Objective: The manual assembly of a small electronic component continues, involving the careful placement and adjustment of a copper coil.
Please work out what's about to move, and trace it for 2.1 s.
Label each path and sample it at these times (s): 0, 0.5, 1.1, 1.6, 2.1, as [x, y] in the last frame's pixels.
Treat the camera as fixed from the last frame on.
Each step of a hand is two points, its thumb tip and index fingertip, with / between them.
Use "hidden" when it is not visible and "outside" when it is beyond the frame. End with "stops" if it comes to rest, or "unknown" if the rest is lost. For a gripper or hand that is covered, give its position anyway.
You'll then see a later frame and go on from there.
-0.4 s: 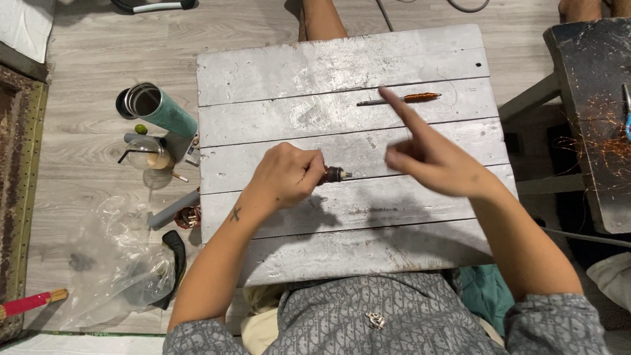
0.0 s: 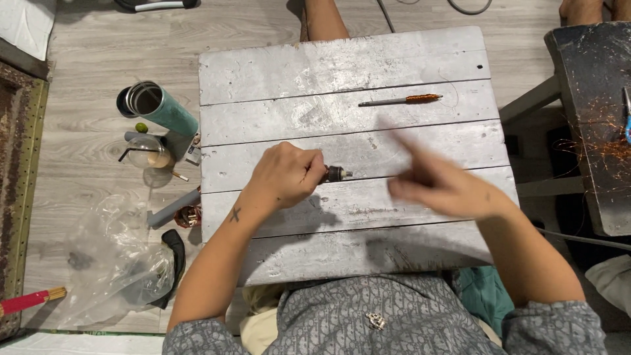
small motor armature with copper coil: [332, 174] [334, 175] [343, 180] stops
left hand: [319, 157]/[303, 182] [321, 159]/[307, 182] [331, 162]/[317, 184] [331, 168]/[316, 190] [331, 163]/[316, 190]
right hand: [390, 189]/[374, 133] [384, 202]/[388, 199] [380, 230]/[396, 238] [420, 214]/[374, 138] [389, 235]/[383, 231]

